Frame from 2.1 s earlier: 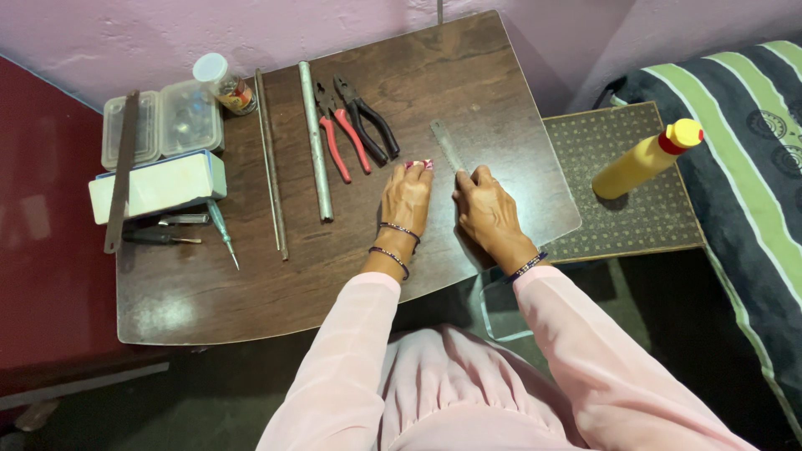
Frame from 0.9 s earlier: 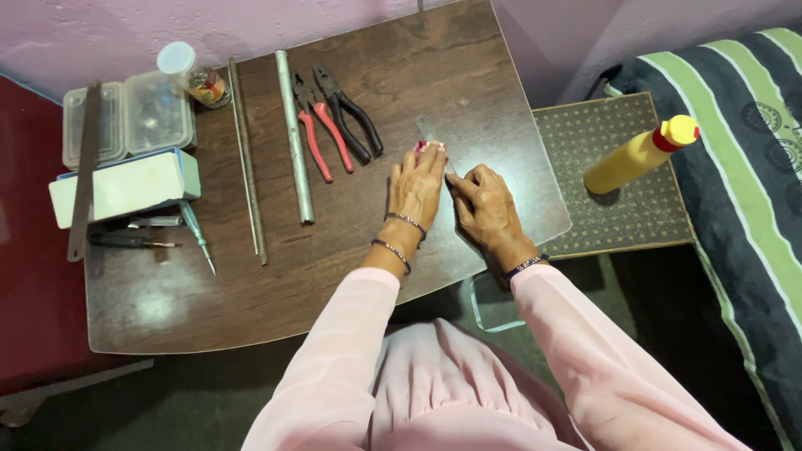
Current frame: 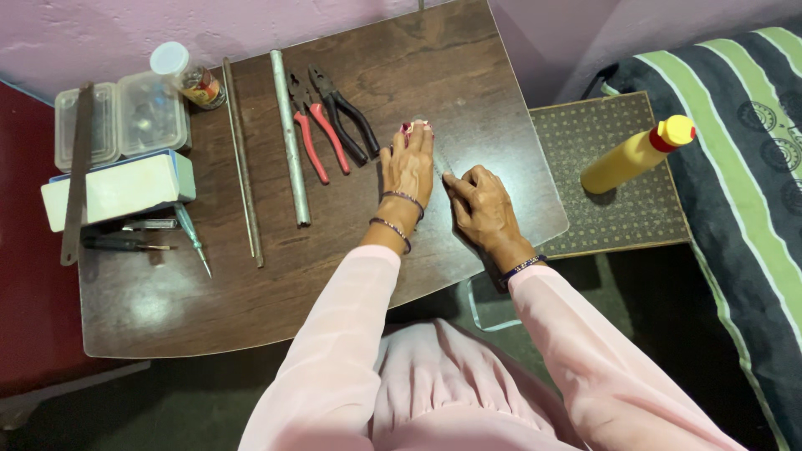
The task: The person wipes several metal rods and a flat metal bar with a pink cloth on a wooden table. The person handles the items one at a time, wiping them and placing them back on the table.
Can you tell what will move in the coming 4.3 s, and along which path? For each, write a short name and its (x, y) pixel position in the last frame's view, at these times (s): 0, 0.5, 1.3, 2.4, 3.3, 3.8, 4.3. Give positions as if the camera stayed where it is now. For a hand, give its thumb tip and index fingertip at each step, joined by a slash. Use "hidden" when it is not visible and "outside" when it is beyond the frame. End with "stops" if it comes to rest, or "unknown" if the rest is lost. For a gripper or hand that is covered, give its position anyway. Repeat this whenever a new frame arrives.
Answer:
dark pink cloth: (415, 128) (420, 135) (415, 128) (413, 127) (416, 151) (416, 152) (420, 161)
left hand: (423, 153)/(425, 125) (430, 164)/(432, 136) (425, 155)/(425, 126) (421, 154)/(423, 127) (424, 182)/(427, 151) (424, 183)/(428, 153) (412, 174)/(417, 147)
right hand: (452, 191)/(444, 175) (453, 191)/(444, 174) (452, 192)/(444, 176) (449, 195)/(445, 177) (449, 191)/(461, 182) (451, 187)/(457, 167) (445, 188)/(438, 155)

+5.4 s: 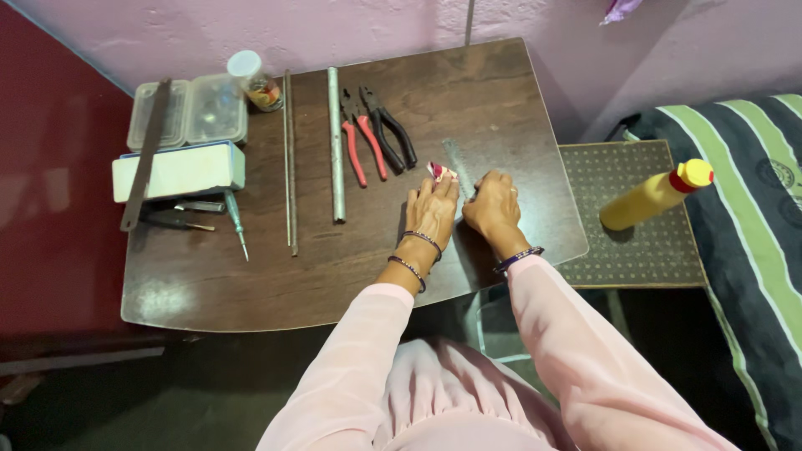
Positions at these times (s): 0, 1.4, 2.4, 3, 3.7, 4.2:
flat grey metal bar: (470, 195) (426, 196) (319, 164) (314, 161) (308, 160) (305, 164)
dark pink cloth: (437, 172) (392, 216) (382, 211) stops
left hand: (447, 203)/(454, 181) (379, 184)/(377, 167) (305, 157)/(294, 131) (301, 155)/(299, 150) (297, 165)/(296, 165) (230, 162)/(222, 145)
right hand: (470, 202)/(481, 185) (412, 157)/(420, 153) (318, 179)/(306, 159) (317, 185)/(309, 168) (314, 184)/(304, 168) (274, 178)/(260, 162)

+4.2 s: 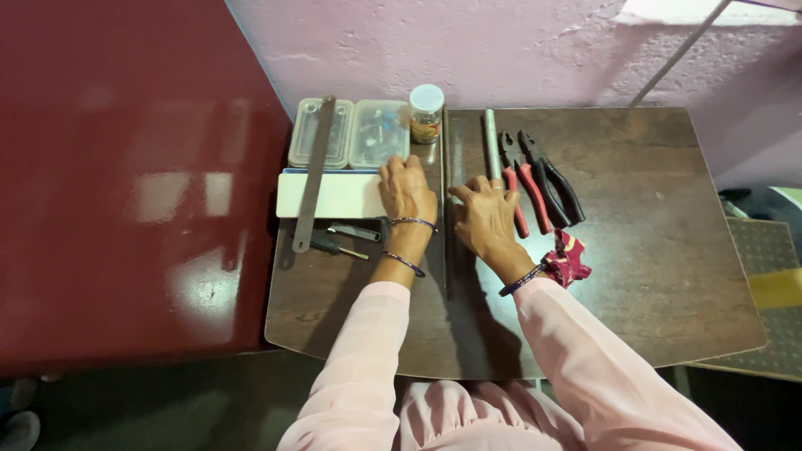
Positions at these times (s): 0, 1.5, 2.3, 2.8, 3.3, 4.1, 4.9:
serrated hacksaw blade: (315, 174) (338, 169) (512, 166) (624, 221) (640, 240) (651, 241) (648, 242)
dark pink cloth: (566, 259) (566, 259) (566, 259) (608, 253) (628, 262) (681, 271) (650, 237)
left hand: (419, 185)/(416, 167) (365, 191)/(345, 166) (536, 192)/(510, 151) (597, 263)/(600, 241) (619, 263)/(614, 256) (653, 271)/(675, 262) (653, 250)/(667, 253)
right hand: (462, 209)/(450, 191) (432, 212)/(423, 199) (539, 234)/(535, 215) (646, 262)/(649, 248) (663, 275)/(664, 254) (668, 294)/(690, 268) (679, 292)/(693, 267)

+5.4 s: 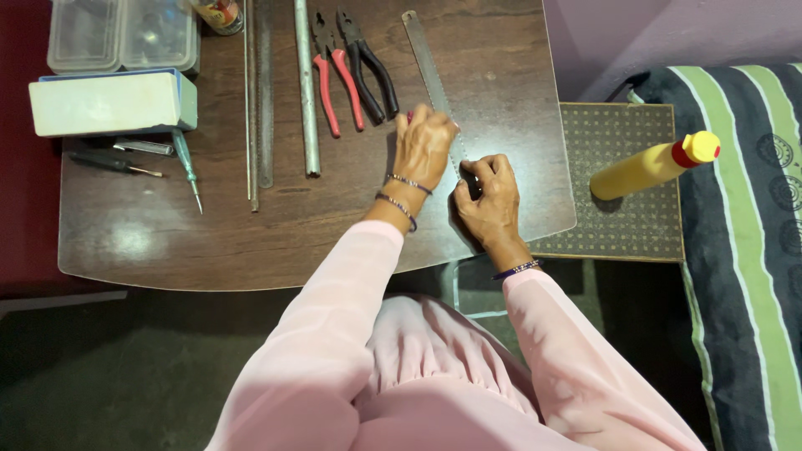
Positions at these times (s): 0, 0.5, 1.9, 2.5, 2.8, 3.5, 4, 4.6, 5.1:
serrated hacksaw blade: (450, 135) (449, 136) (450, 150) (458, 165) (459, 166) (461, 185) stops
dark pink cloth: (412, 118) (415, 117) (413, 103) (418, 109) (421, 126) (420, 114) (417, 112) (414, 99) (402, 139)
left hand: (449, 134)/(456, 132) (449, 136)/(453, 134) (449, 117)/(448, 124) (452, 128)/(452, 132) (456, 147)/(455, 146) (455, 130)/(455, 130) (451, 130)/(452, 109) (446, 112)/(446, 85) (437, 157)/(443, 129)
right hand: (462, 182)/(466, 166) (461, 182)/(465, 167) (462, 179)/(458, 161) (463, 182)/(456, 156) (463, 183)/(457, 157) (460, 183)/(455, 153) stops

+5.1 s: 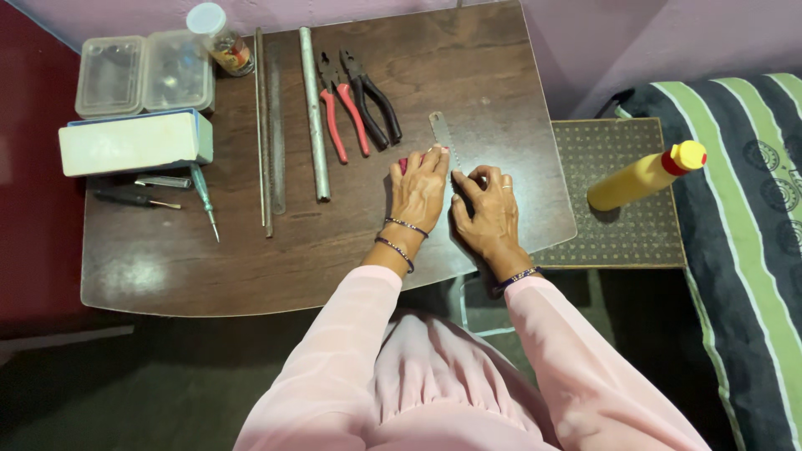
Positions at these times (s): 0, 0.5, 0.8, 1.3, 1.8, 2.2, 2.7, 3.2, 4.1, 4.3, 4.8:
serrated hacksaw blade: (465, 200) (467, 199) (468, 196) (459, 166) (465, 177) (467, 184) (459, 169) (454, 164) stops
dark pink cloth: (406, 164) (395, 172) (395, 168) (430, 155) (429, 153) (448, 166) (473, 183) (471, 196) hidden hidden hidden
left hand: (440, 178)/(444, 152) (427, 184)/(434, 152) (427, 179)/(433, 156) (427, 171)/(432, 162) (426, 168)/(431, 162) (422, 171)/(433, 162) (465, 187)/(474, 187) (462, 189)/(468, 194) (464, 190)/(467, 196) (473, 199)/(475, 207) (472, 195)/(477, 201)
right hand: (456, 199)/(455, 173) (463, 194)/(481, 189) (463, 195)/(481, 186) (453, 159)/(452, 152) (485, 176)/(482, 165) (477, 206)/(481, 188) (485, 205)/(483, 199) (475, 205)/(486, 191) (484, 207)/(486, 188) (490, 208)/(486, 188) (492, 211)/(488, 187)

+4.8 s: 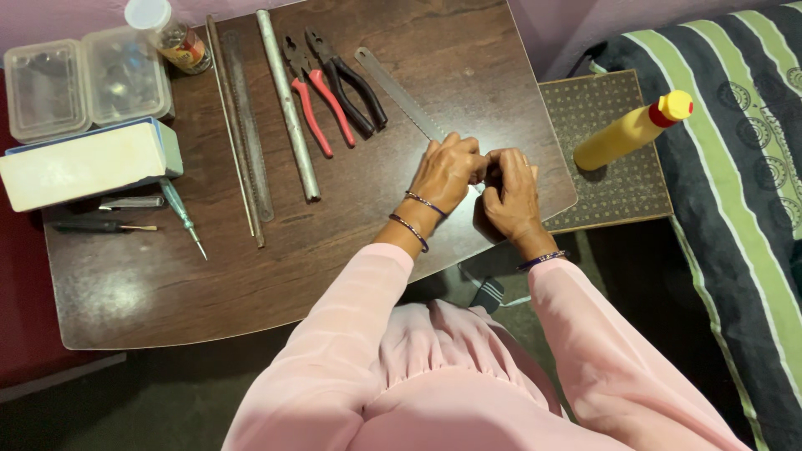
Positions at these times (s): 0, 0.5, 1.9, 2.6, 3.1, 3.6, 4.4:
serrated hacksaw blade: (446, 148) (447, 146) (461, 159) (465, 157) (463, 165) (461, 167) (467, 172)
left hand: (472, 173)/(478, 179) (466, 163)/(471, 172) (443, 137)/(449, 136) (451, 144)/(454, 151) (448, 131)/(449, 138) (434, 109)/(437, 116) (443, 129)/(450, 133)
right hand: (495, 187)/(488, 163) (494, 188)/(485, 166) (485, 187)/(469, 167) (486, 188)/(470, 165) (471, 182)/(461, 158) (473, 180)/(460, 162) (477, 181)/(465, 166)

